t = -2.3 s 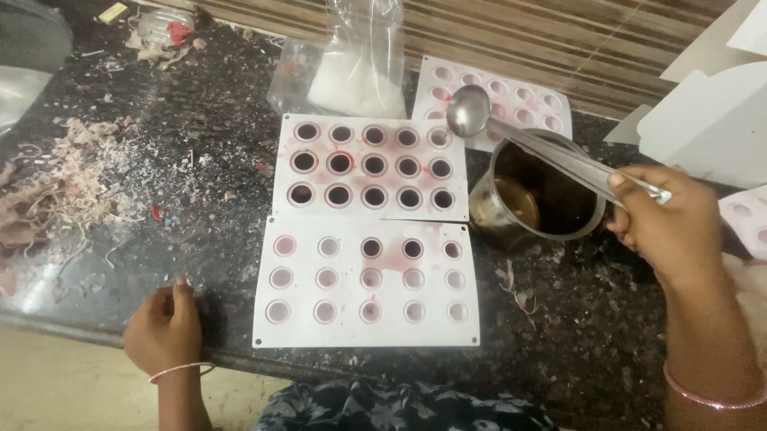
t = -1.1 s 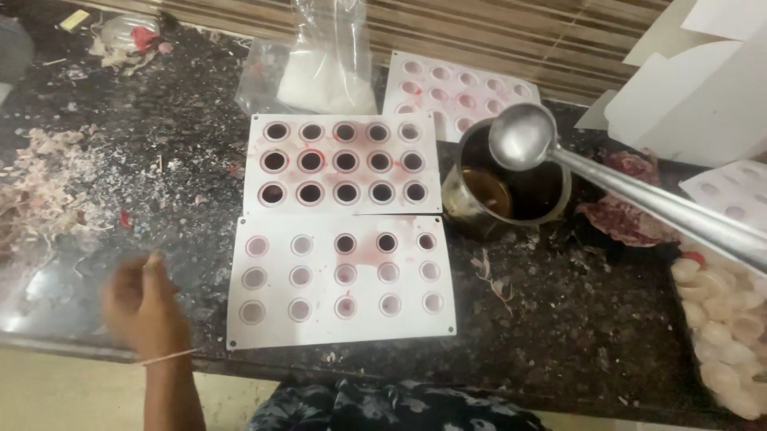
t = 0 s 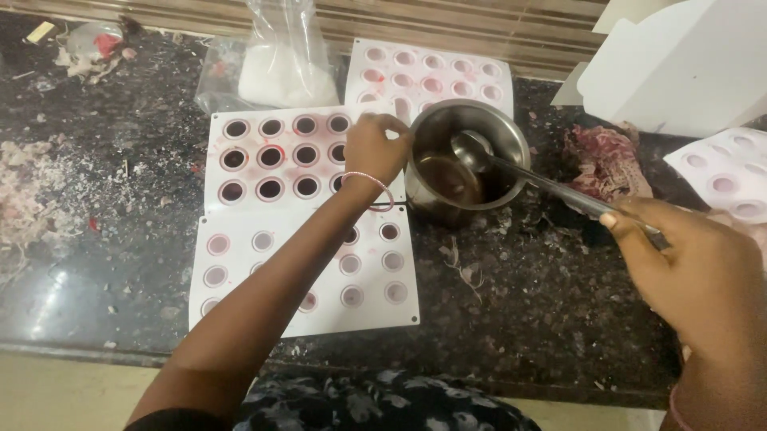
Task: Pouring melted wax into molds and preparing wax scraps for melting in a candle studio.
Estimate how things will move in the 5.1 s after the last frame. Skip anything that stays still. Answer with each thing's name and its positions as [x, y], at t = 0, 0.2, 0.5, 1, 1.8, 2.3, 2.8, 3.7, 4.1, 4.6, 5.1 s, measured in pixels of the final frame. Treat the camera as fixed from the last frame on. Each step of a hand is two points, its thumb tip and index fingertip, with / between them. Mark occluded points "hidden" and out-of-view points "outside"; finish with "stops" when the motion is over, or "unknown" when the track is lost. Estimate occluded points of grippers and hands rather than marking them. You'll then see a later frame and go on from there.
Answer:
steel ladle: [545, 187] [554, 191] [583, 213] [620, 222] [644, 259] [643, 284] [574, 284] [577, 240] [577, 260] [540, 192] [385, 156]
steel pot: [465, 160] [477, 165] [508, 176] [543, 186] [553, 217] [561, 221] [545, 206] [490, 188] stops
left hand: [407, 135]/[406, 134] [424, 137]/[425, 132] [460, 150]/[460, 142] [494, 162]/[495, 152] [535, 182]/[541, 164] [555, 182]/[571, 173] [551, 152]/[560, 143] [375, 146]/[372, 128] [148, 182]/[145, 171] [30, 294]/[31, 300] [25, 296]/[33, 308]
right hand: [612, 224]/[624, 204] [613, 232]/[626, 212] [643, 249]/[648, 233] [675, 265]/[687, 251] [729, 325]/[720, 318] [709, 338]/[715, 316] [656, 330]/[638, 338] [692, 303]/[653, 304] [688, 336]/[658, 339] [645, 280]/[613, 271] [476, 217]/[451, 220]

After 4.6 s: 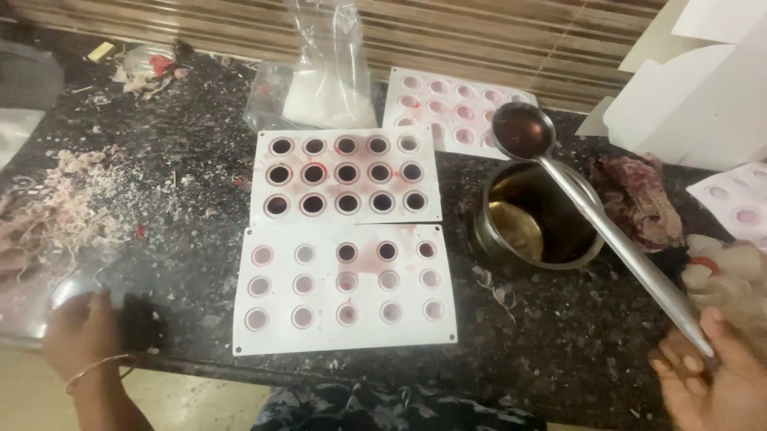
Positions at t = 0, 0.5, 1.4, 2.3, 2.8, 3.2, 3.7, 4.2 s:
steel ladle: [599, 223] [459, 182] [444, 193] [439, 195] [445, 191] [444, 193] [440, 189] [437, 187]
left hand: [101, 295]/[98, 301] [97, 297]/[100, 310] [97, 290]/[99, 297] [94, 290]/[102, 298] [99, 293]/[105, 305] [99, 289]/[105, 306] [109, 296]/[116, 308] [110, 294]/[115, 305]
right hand: [711, 311]/[675, 301] [553, 243]/[524, 245] [504, 250]/[489, 251] [491, 242]/[480, 248] [501, 236]/[485, 244] [496, 234]/[484, 239] [484, 229]/[478, 232] [471, 226]/[473, 227]

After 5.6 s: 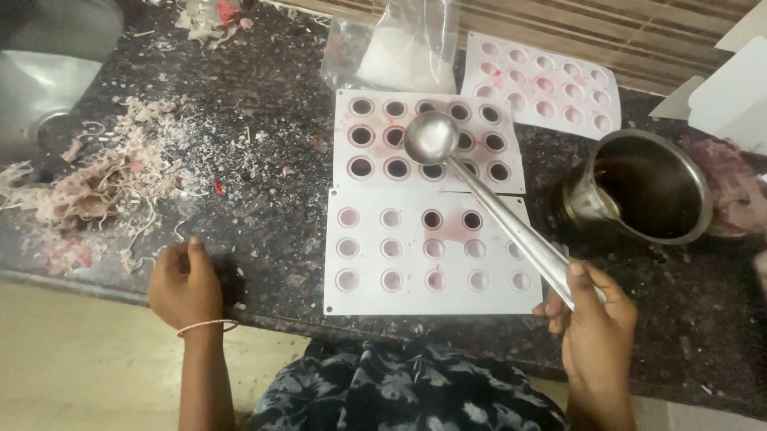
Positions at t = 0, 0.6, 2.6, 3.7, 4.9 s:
steel ladle: [497, 211] [455, 224] outside [699, 273] [694, 285]
steel pot: [635, 192] [635, 192] [635, 192] [635, 192] [611, 198]
red and black patterned cloth: [725, 189] [725, 189] [725, 189] [732, 182] [662, 167]
right hand: [577, 265]/[556, 265] [520, 276]/[510, 265] outside [742, 204]/outside [672, 192]/[667, 192]

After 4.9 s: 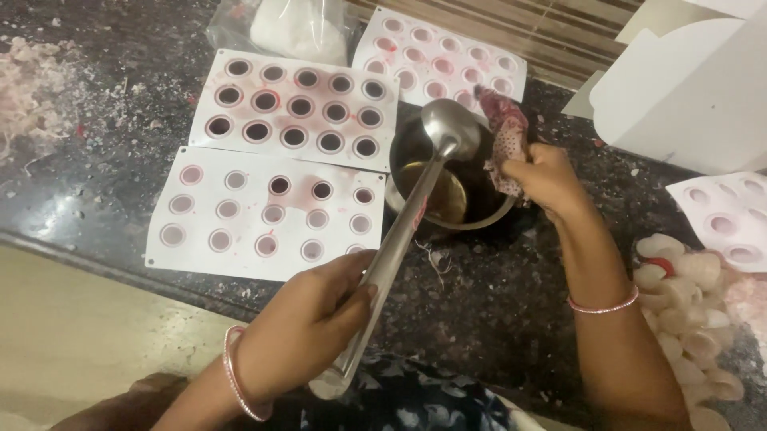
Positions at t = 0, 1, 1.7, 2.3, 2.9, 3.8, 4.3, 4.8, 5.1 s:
steel ladle: [398, 233] [266, 184] [183, 164] [134, 156] [104, 158] [105, 159] [106, 164] [115, 163] [117, 165]
steel pot: [455, 170] [416, 133] [385, 133] [377, 135] [372, 134] [373, 124] [382, 132] [386, 155] [381, 161]
red and black patterned cloth: [508, 141] [520, 82] [474, 96] [459, 97] [453, 102] [465, 97] [471, 96] [473, 123] [463, 133]
left hand: [372, 292]/[384, 268] [210, 253]/[246, 222] [132, 235]/[170, 211] [91, 241]/[123, 209] [76, 242]/[103, 210] [74, 242]/[102, 210] [76, 244]/[105, 214] [83, 240]/[115, 210] [86, 239]/[117, 211]
right hand: [507, 166]/[509, 168] [459, 152]/[462, 146] [417, 159]/[423, 150] [403, 163]/[412, 163] [399, 163]/[407, 165] [400, 156]/[405, 148] [414, 156]/[425, 164] [417, 184]/[428, 187] [408, 198]/[417, 198]

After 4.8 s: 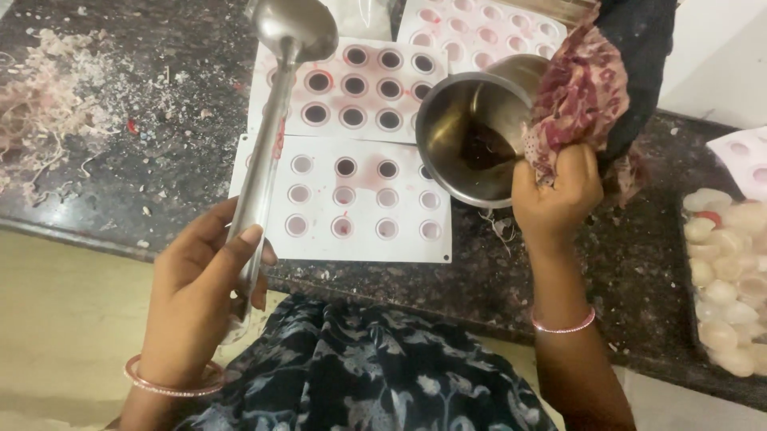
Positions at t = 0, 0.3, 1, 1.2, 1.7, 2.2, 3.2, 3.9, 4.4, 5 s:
steel ladle: [264, 156] [267, 157] [268, 158] [266, 158] [268, 162] [266, 169] [249, 183] [226, 182] stops
steel pot: [487, 132] [482, 138] [486, 136] [488, 131] [493, 127] [493, 125] [451, 138] [425, 128] [428, 123] [426, 115]
red and black patterned cloth: [593, 93] [584, 103] [589, 109] [595, 106] [609, 109] [615, 110] [562, 100] [528, 98] [538, 94] [543, 90]
left hand: [252, 234]/[257, 204] [255, 233]/[261, 204] [252, 242]/[257, 210] [252, 244]/[257, 213] [253, 246]/[256, 213] [252, 253]/[256, 221] [238, 264]/[240, 229] [221, 265]/[223, 227] stops
right hand: [534, 158]/[551, 159] [525, 172]/[540, 171] [525, 170]/[539, 172] [528, 167]/[543, 169] [538, 164]/[554, 165] [538, 164]/[555, 163] [505, 164]/[520, 163] [475, 155]/[491, 161] [481, 153]/[499, 153] [486, 146]/[501, 151]

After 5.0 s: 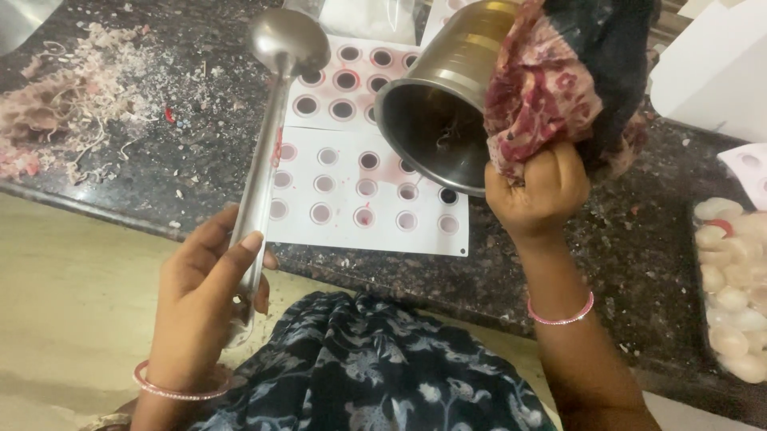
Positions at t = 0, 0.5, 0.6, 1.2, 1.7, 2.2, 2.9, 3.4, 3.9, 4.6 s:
steel ladle: [261, 164] [249, 167] [246, 167] [249, 169] [253, 165] [266, 168] [532, 215] [623, 157] [654, 158] [678, 199]
steel pot: [453, 102] [447, 86] [447, 83] [431, 85] [441, 89] [443, 113] [612, 151] [661, 128] [719, 126] [719, 126]
red and black patterned cloth: [563, 86] [577, 75] [582, 70] [565, 81] [556, 97] [545, 84] [694, 154] [705, 163] [718, 211] [679, 287]
left hand: [252, 240]/[255, 209] [243, 244]/[243, 208] [240, 245]/[240, 209] [240, 244]/[242, 211] [246, 239]/[247, 208] [257, 237]/[258, 209] [483, 250]/[502, 217] [615, 177]/[619, 175] [655, 149]/[649, 159] [539, 222]/[536, 213]
right hand: [505, 140]/[520, 144] [511, 128]/[533, 124] [512, 124]/[532, 120] [498, 134]/[522, 124] [485, 168]/[513, 157] [496, 142]/[511, 138] [661, 178]/[665, 169] [694, 158]/[701, 152] outside [679, 301]/[673, 302]

